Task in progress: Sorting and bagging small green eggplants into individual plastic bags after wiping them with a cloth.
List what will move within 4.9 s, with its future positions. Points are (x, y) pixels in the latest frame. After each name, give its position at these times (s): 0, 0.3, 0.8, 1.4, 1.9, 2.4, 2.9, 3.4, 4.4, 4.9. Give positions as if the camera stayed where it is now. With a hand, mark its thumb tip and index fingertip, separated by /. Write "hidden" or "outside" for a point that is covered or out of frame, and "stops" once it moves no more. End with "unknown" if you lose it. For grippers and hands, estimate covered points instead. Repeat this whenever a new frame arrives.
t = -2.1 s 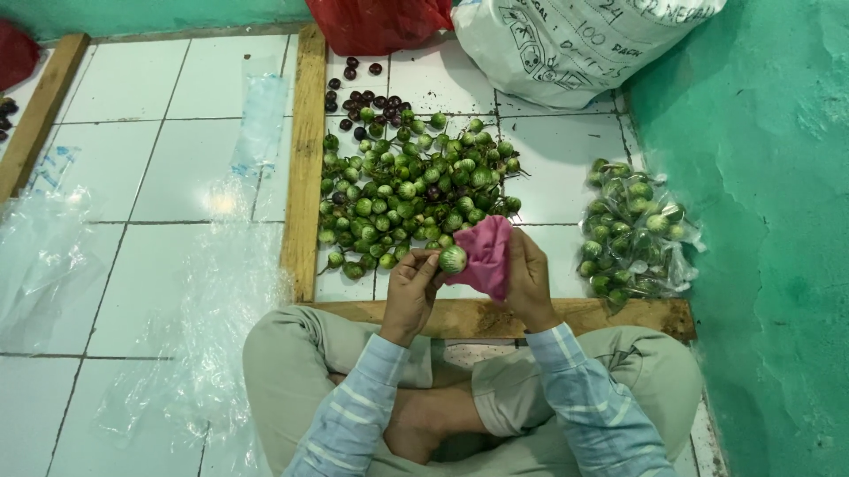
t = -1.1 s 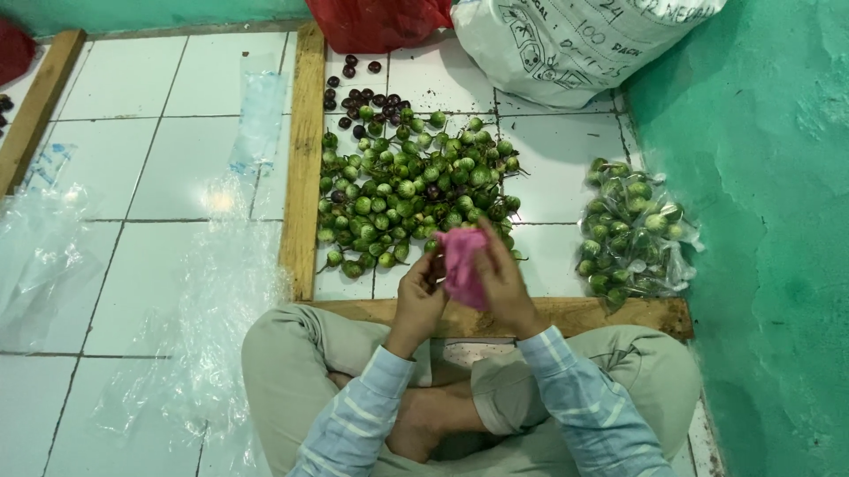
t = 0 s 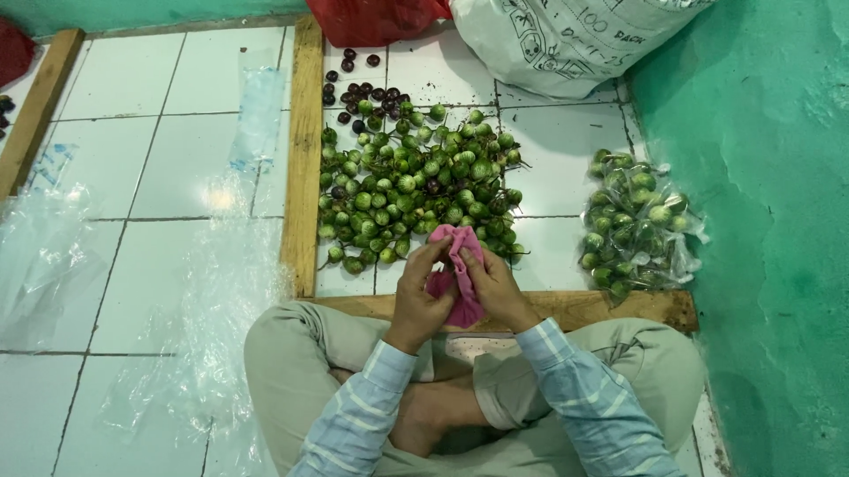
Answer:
pink cloth: (459, 269) (462, 265) (454, 262) (462, 266) (456, 264) (470, 262) (446, 259) (454, 263) (475, 238) (442, 259)
left hand: (456, 278)/(449, 236) (457, 273)/(453, 251) (445, 264)/(450, 253) (448, 264)/(452, 256) (440, 261)/(445, 253) (440, 260)/(443, 255) (446, 264)/(447, 257) (450, 268)/(447, 269) (474, 287)/(466, 259) (448, 260)/(453, 259)
right hand: (451, 241)/(447, 268) (466, 244)/(455, 269) (454, 246)/(436, 273) (461, 241)/(452, 271) (439, 263)/(433, 258) (474, 246)/(463, 280) (440, 273)/(449, 234) (456, 258)/(458, 266) (467, 249)/(465, 255) (437, 277)/(441, 243)

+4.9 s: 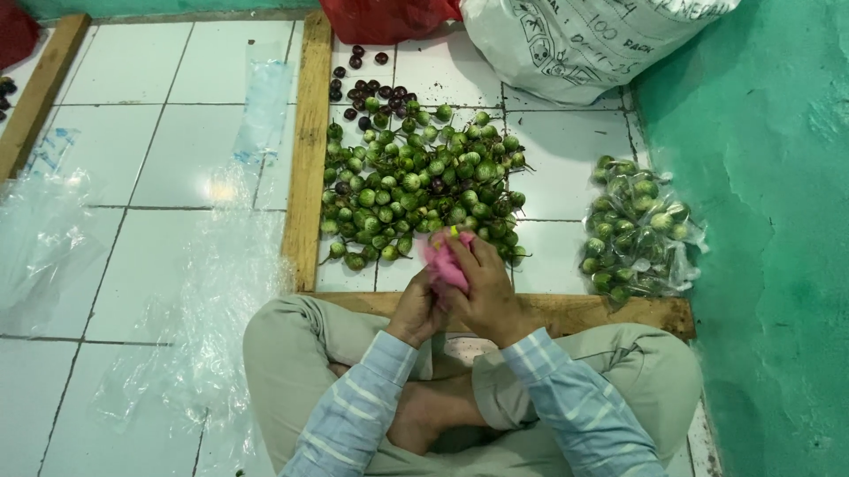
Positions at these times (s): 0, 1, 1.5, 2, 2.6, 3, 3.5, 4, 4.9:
pink cloth: (447, 258) (489, 245) (462, 253) (502, 234) (500, 237) (499, 238) (501, 232) (495, 232) (451, 247)
small green eggplant: hidden (460, 260) (440, 282) (424, 298) (424, 301) (423, 307) (423, 307) (423, 307) hidden
small green eggplant: (405, 245) (405, 245) (405, 245) (405, 245) (405, 245) (405, 245) (416, 241) (426, 238) hidden
left hand: (451, 259)/(457, 259) (444, 257)/(455, 250) (461, 267)/(456, 265) (433, 304)/(421, 296) (430, 311)/(418, 297) (423, 263)/(402, 260) (408, 251)/(401, 255) (429, 242)/(429, 243) (457, 266)/(457, 262)
right hand: (441, 276)/(446, 243) (498, 235)/(483, 227) (466, 253)/(464, 252) (525, 217)/(513, 241) (523, 221)/(510, 240) (530, 214)/(518, 237) (538, 217)/(522, 208) (531, 215)/(510, 208) (463, 257)/(457, 246)

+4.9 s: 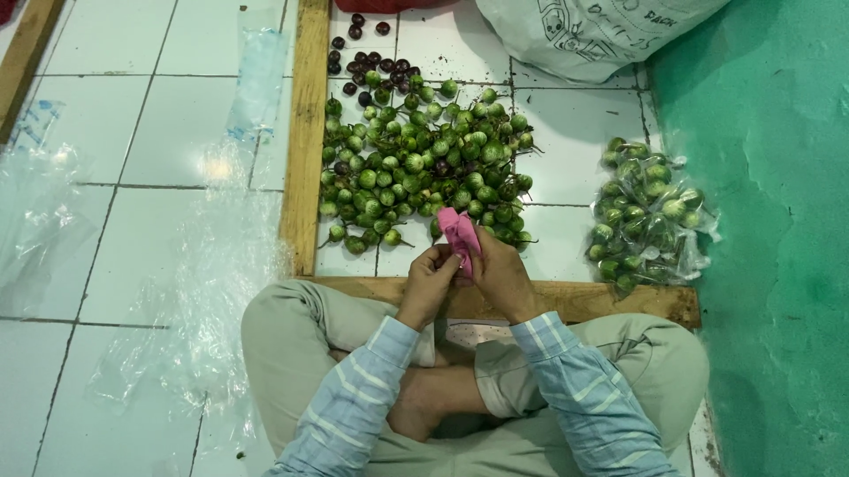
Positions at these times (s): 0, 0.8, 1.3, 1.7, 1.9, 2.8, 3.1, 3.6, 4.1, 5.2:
pink cloth: (459, 236) (462, 231) (468, 223) (455, 244) (457, 248) (467, 250) (464, 245) (501, 213) (472, 250) (461, 249)
left hand: (464, 256)/(464, 252) (458, 248)/(455, 246) (449, 239)/(450, 238) (450, 245)/(447, 253) (454, 246)/(452, 252) (456, 252)/(457, 239) (451, 248)/(452, 241) (448, 240)/(449, 230) (466, 251)/(458, 234) (460, 256)/(458, 245)
right hand: (472, 247)/(465, 236) (476, 240)/(469, 218) (478, 234)/(465, 233) (454, 260)/(451, 228) (459, 252)/(455, 233) (458, 245)/(457, 245) (464, 240)/(462, 248) (508, 225)/(503, 212) (468, 231)/(461, 244) (460, 251)/(463, 242)

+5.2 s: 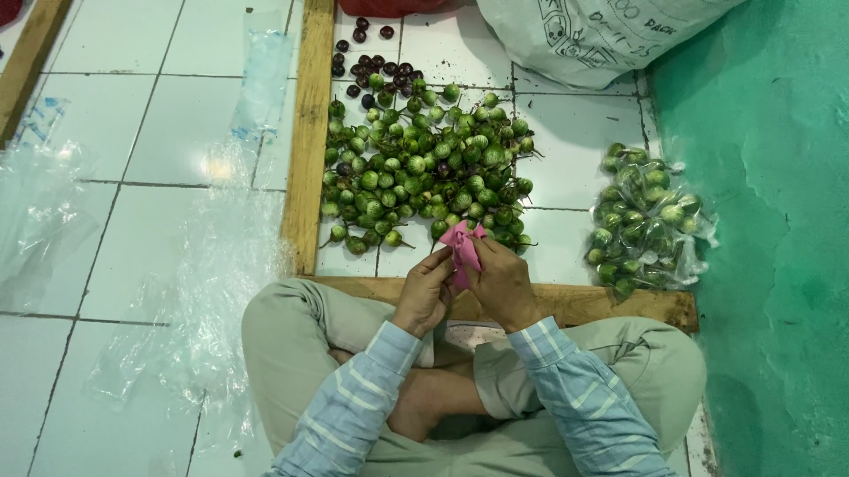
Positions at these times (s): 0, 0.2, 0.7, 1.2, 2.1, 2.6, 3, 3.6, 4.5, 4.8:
pink cloth: (462, 249) (463, 248) (471, 244) (476, 239) (454, 247) (451, 254) (460, 245) (515, 219) (536, 214) (531, 214)
left hand: (460, 257)/(458, 245) (460, 256)/(458, 246) (460, 259)/(459, 241) (476, 265)/(468, 252) (444, 250)/(444, 249) (443, 253)/(440, 253) (445, 250)/(443, 242) (458, 303)/(456, 270) (465, 299)/(457, 288) (445, 269)/(429, 261)
right hand: (460, 251)/(464, 242) (463, 250)/(464, 241) (473, 243)/(472, 236) (458, 249)/(487, 210) (461, 272)/(460, 225) (454, 260)/(450, 238) (464, 250)/(467, 240) (537, 208)/(528, 228) (564, 196)/(550, 213) (569, 190)/(562, 188)

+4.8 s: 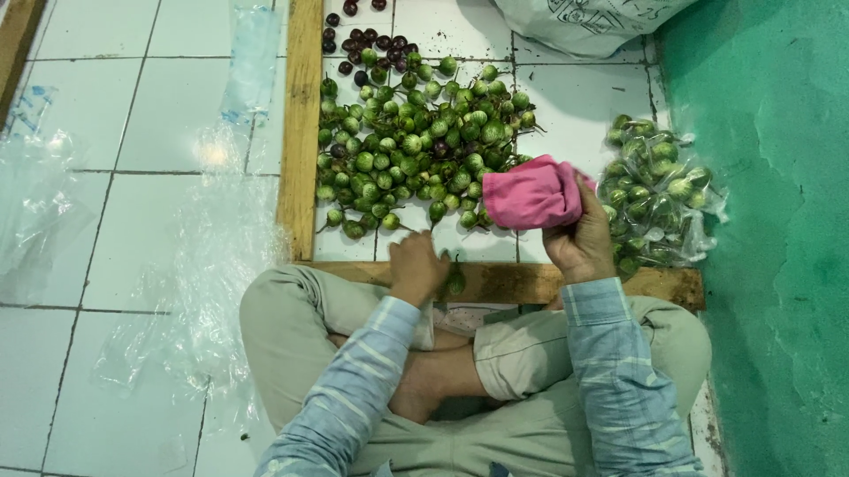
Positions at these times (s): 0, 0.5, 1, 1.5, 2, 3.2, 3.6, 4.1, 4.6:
pink cloth: (532, 195) (487, 215) (498, 202) (479, 218) (499, 202) (468, 229) (471, 239) (459, 231) (477, 220)
left hand: (445, 254)/(428, 245) (396, 218)/(387, 206) (444, 206)/(451, 203) (459, 226)/(465, 222) (445, 216)/(454, 222) (467, 234)/(470, 247) (453, 228)/(457, 234) (444, 232)/(445, 228) (464, 249)/(451, 239)
right hand: (571, 168)/(564, 166) (525, 186)/(507, 186) (503, 194)/(500, 173) (479, 212)/(471, 219) (510, 197)/(483, 189) (477, 221)/(477, 246) (462, 220)/(466, 249) (459, 240)/(461, 240) (454, 229)/(460, 213)

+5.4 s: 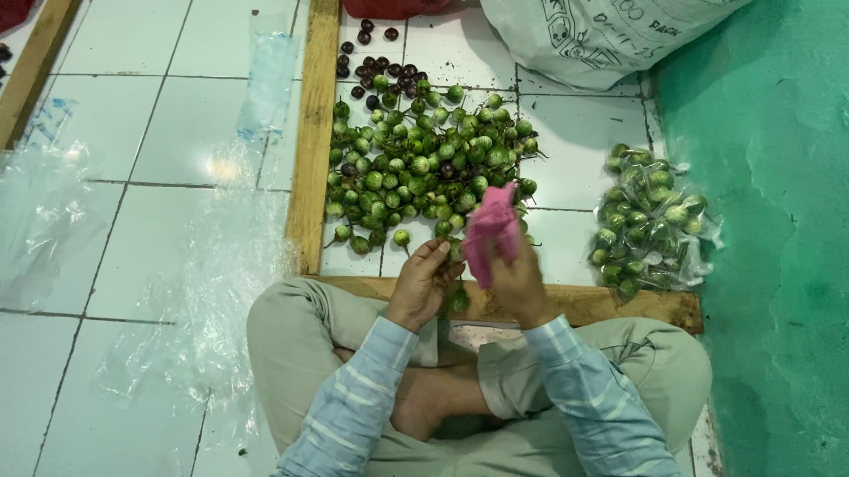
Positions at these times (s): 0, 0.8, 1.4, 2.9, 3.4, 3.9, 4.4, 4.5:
pink cloth: (492, 232) (466, 243) (476, 251) (461, 254) (472, 240) (460, 235) (450, 235) (450, 239)
small green eggplant: (456, 250) hidden hidden hidden hidden (412, 297) stops
left hand: (449, 246)/(450, 244) (455, 253)/(455, 245) (467, 265)/(464, 248) (449, 254)/(448, 248) (410, 289)/(406, 286) (416, 292)/(405, 299) (374, 270)/(364, 262) (340, 273)/(335, 261)
right hand: (484, 237)/(471, 235) (460, 250)/(457, 257) (470, 243)/(470, 252) (458, 271)/(460, 253) (471, 256)/(477, 243) (470, 265)/(476, 227) (436, 277)/(434, 261) (411, 280)/(409, 264)

